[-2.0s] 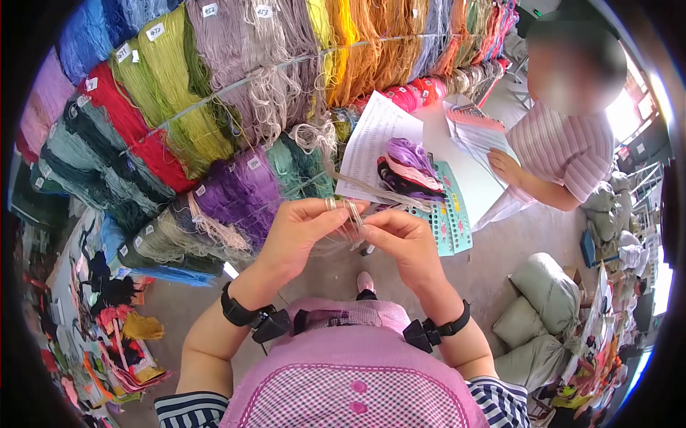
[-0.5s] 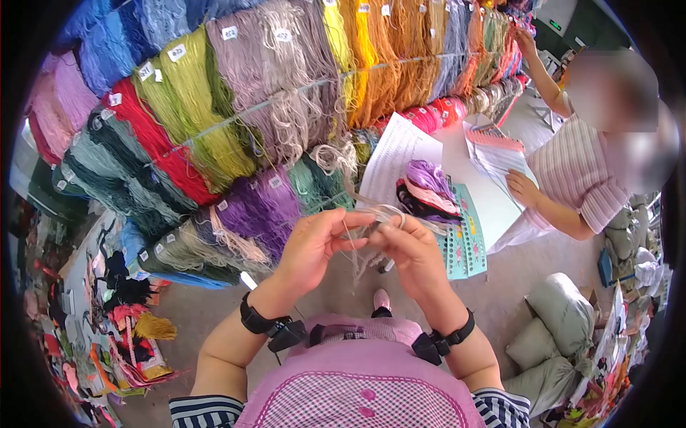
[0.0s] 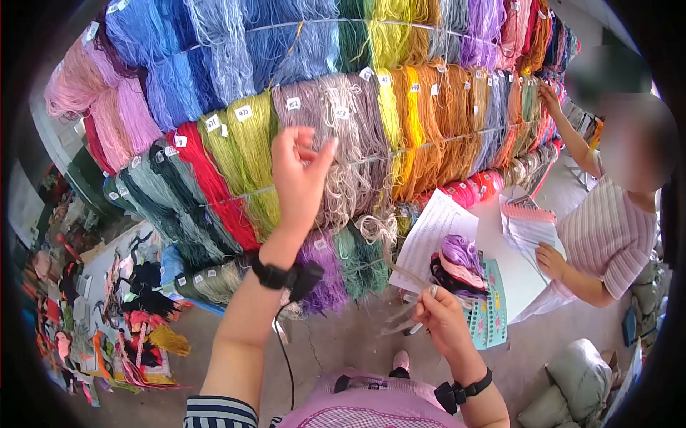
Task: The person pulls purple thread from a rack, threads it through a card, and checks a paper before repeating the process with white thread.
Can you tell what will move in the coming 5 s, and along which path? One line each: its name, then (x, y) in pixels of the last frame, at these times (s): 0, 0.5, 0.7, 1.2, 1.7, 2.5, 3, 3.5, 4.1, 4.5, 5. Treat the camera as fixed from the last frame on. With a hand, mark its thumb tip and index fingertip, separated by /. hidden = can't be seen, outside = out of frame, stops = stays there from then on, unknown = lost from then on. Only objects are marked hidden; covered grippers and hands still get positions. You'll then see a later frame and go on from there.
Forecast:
off-white thread strands: (416, 308) (434, 296) (425, 284) (470, 359) (520, 369) (485, 316) (476, 314) (469, 310) (472, 312) (454, 296) (466, 310)
left hand: (335, 147)/(316, 138) (328, 132)/(328, 131) (397, 261)/(403, 253) (402, 330)/(401, 326) (484, 316)/(487, 314) (484, 310)/(486, 314) (468, 301)/(468, 304) (469, 300)/(474, 304) (466, 311)/(471, 310) (420, 265)/(424, 256) (466, 313)/(466, 303)
right hand: (427, 293)/(421, 299) (437, 288)/(431, 293) (427, 282)/(420, 282) (533, 355)/(530, 362) (534, 328)/(534, 324) (488, 316)/(490, 315) (480, 318)/(482, 313) (479, 317)/(478, 313) (481, 310)/(481, 304) (479, 310)/(478, 313) (477, 314)/(476, 305)

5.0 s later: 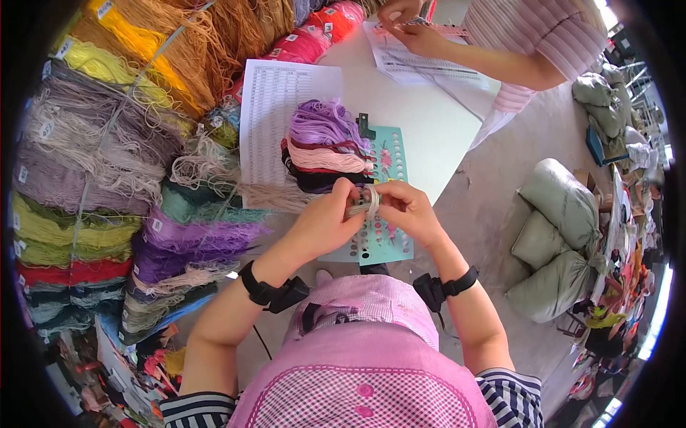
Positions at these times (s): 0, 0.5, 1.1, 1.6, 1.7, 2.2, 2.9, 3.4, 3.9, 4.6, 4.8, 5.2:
teal thread organizer card: (386, 180) (384, 196) (380, 206) (382, 215) (382, 213) (391, 197) (370, 205) stops
off-white thread strands: (364, 203) (330, 205) (318, 206) (318, 206) (318, 206) (318, 206) (318, 206) (318, 206) (318, 206) (247, 227) (252, 222) hidden
olive green thread strand: hidden hidden hidden hidden hidden hidden hidden hidden hidden (31, 212) (34, 212) (154, 250)
left hand: (360, 214)/(353, 199) (297, 217)/(292, 212) (345, 236)/(348, 241) (369, 243)/(373, 245) (359, 238)/(358, 240) (293, 171)/(274, 141) (297, 170)/(269, 134) (250, 163)/(234, 146) (29, 225)/(24, 226) (33, 219)/(36, 218) (34, 219)/(40, 221) (175, 264)/(170, 254)
right hand: (378, 209)/(373, 194) (374, 220)/(383, 192) (407, 238)/(417, 238) (401, 231)/(398, 218) (395, 227)/(392, 214) (412, 226)/(409, 210) (420, 211)/(431, 188) (330, 188)/(316, 149) (310, 194)/(296, 157) (253, 231)/(255, 208) (258, 232)/(259, 210) (144, 237)/(145, 226)

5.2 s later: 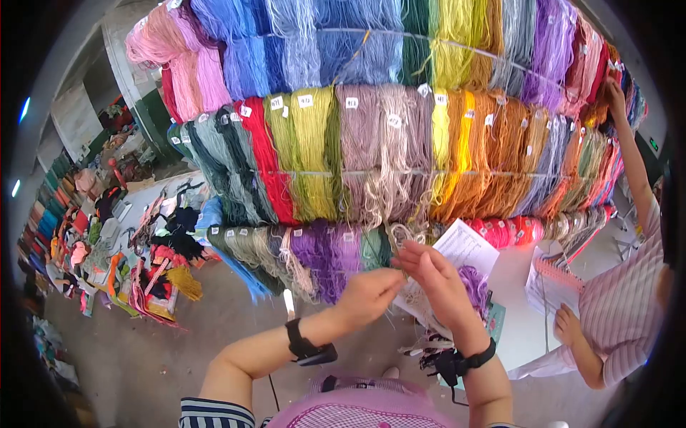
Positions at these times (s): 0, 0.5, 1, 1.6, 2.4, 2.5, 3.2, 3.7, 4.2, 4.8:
teal thread organizer card: (493, 324) (493, 324) (493, 324) (493, 324) (493, 324) (493, 324) (483, 344) (478, 344) (476, 345) (450, 346)
olive green thread strand: (394, 262) (421, 308) (396, 305) (393, 303) outside (508, 424) (457, 350) (460, 346) (426, 331) hidden
left hand: (398, 281)/(400, 274) (398, 343)/(404, 338) (389, 300)/(401, 300) (363, 279)/(372, 284) (358, 357)/(355, 363) (399, 350)/(399, 359) (455, 347)/(456, 351) (445, 342)/(450, 346) (394, 303)/(381, 308) (375, 309)/(372, 311)
right hand: (419, 259)/(407, 250) (426, 335)/(427, 338) (408, 322)/(403, 318) (428, 305)/(423, 303) outside (515, 407)/(513, 408) (454, 358)/(462, 351) (460, 353)/(462, 350) (464, 350)/(461, 350) (385, 322)/(390, 301)

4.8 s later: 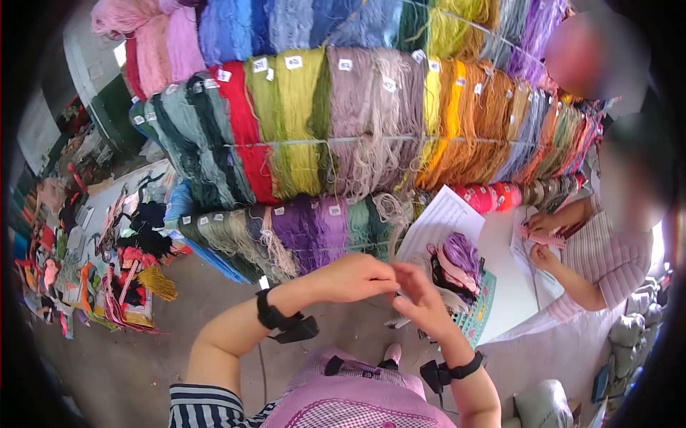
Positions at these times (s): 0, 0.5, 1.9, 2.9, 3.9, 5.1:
teal thread organizer card: (478, 307) (478, 307) (478, 307) (493, 304) (485, 301) (480, 306)
olive green thread strand: hidden (327, 123) (442, 245) (466, 315) (469, 321) hidden
left hand: (388, 283)/(383, 286) (330, 127)/(322, 126) (384, 307)/(385, 305) (462, 316)/(463, 316) (463, 328)/(457, 323) (324, 65)/(315, 70)
right hand: (400, 295)/(400, 272) (425, 274)/(416, 287) (474, 327)/(476, 330) (468, 321)/(470, 319) (458, 331)/(473, 316) (457, 331)/(471, 317)

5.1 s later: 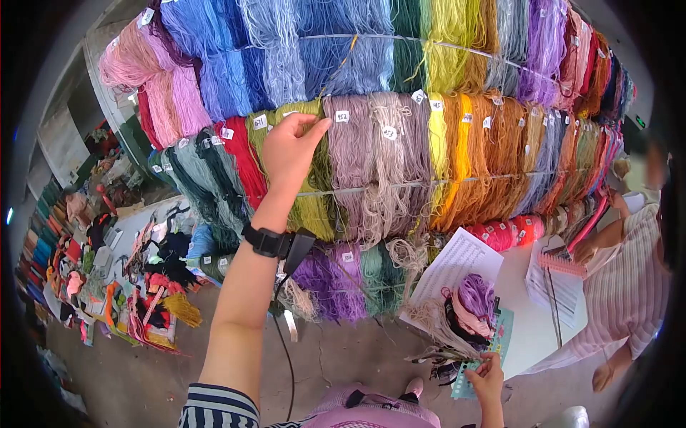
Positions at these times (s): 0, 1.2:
olive green thread strand: (325, 118) (503, 355)
left hand: (319, 119)/(313, 123) (437, 375)/(439, 375)
right hand: (467, 374)/(483, 360) (530, 399)/(523, 400)

